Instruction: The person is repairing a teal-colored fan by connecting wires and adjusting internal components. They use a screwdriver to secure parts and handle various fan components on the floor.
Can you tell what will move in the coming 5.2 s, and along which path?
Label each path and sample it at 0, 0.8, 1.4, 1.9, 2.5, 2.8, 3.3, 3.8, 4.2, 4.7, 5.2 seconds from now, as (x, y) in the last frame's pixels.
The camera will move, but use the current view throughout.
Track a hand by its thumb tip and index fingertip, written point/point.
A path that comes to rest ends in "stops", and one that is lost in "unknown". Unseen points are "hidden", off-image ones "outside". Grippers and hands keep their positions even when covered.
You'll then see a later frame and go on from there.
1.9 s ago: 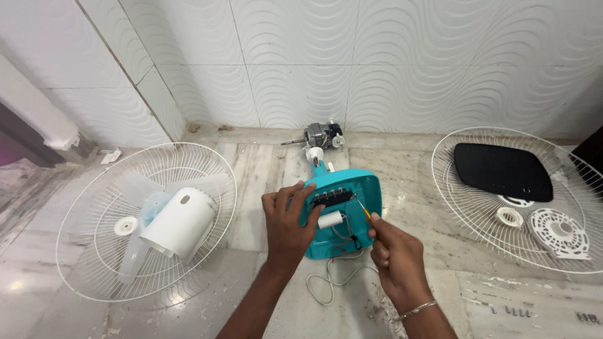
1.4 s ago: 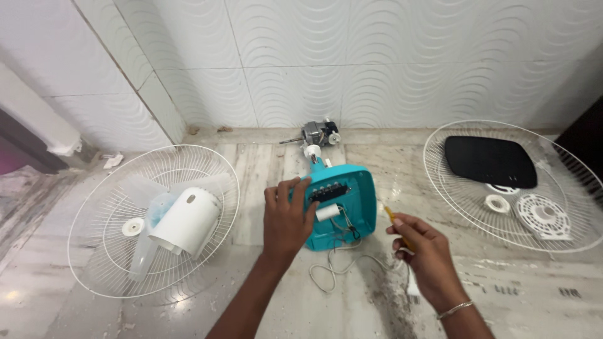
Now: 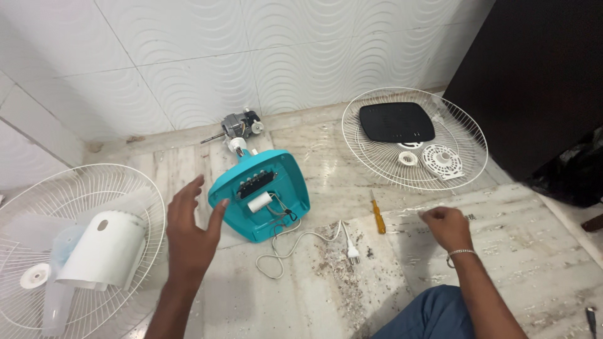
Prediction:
small metal screw: hidden hidden hidden hidden (236, 199) (230, 201) (225, 201) (224, 201) (223, 200) hidden hidden
left hand: (224, 204)/(202, 178) (196, 202)/(185, 179) (234, 211)/(199, 177) (224, 207)/(207, 176) stops
right hand: (420, 215)/(427, 217) (411, 235)/(416, 233) (364, 184)/(369, 180) (270, 188)/(271, 181) (237, 203)/(239, 196) (233, 206)/(235, 199) (228, 206)/(229, 199) (225, 206)/(229, 202) (225, 204)/(231, 204) (296, 192)/(299, 188) (387, 214)/(397, 210)

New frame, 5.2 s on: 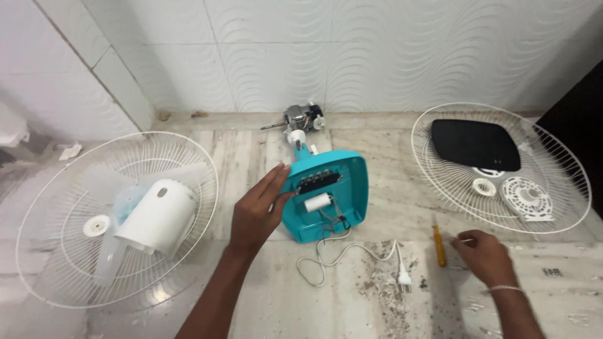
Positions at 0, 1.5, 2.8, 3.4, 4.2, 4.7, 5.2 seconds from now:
yellow-handled screwdriver: (439, 243) (336, 215) (319, 216) (331, 217) (325, 219) (320, 215) (339, 210)
right hand: (453, 241)/(464, 238) (333, 222)/(334, 206) (318, 221)/(318, 222) (325, 220)/(331, 209) (321, 226)/(324, 210) (324, 217)/(315, 226) (331, 213)/(335, 203)

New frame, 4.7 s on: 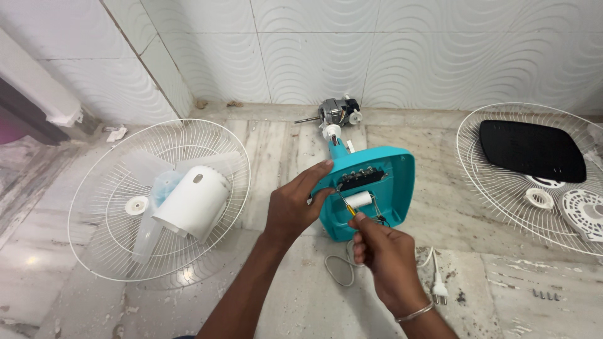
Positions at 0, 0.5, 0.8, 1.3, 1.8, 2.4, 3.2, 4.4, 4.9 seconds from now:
yellow-handled screwdriver: (355, 215) (378, 212) (361, 215) (359, 213) (357, 212) (354, 213) (360, 217) (354, 213) (373, 208)
right hand: (360, 217)/(349, 226) (369, 214)/(373, 204) (359, 224)/(363, 206) (358, 224)/(361, 207) (356, 223)/(359, 208) (357, 215)/(346, 227) (357, 224)/(362, 210) (353, 217)/(348, 221) (368, 212)/(367, 206)

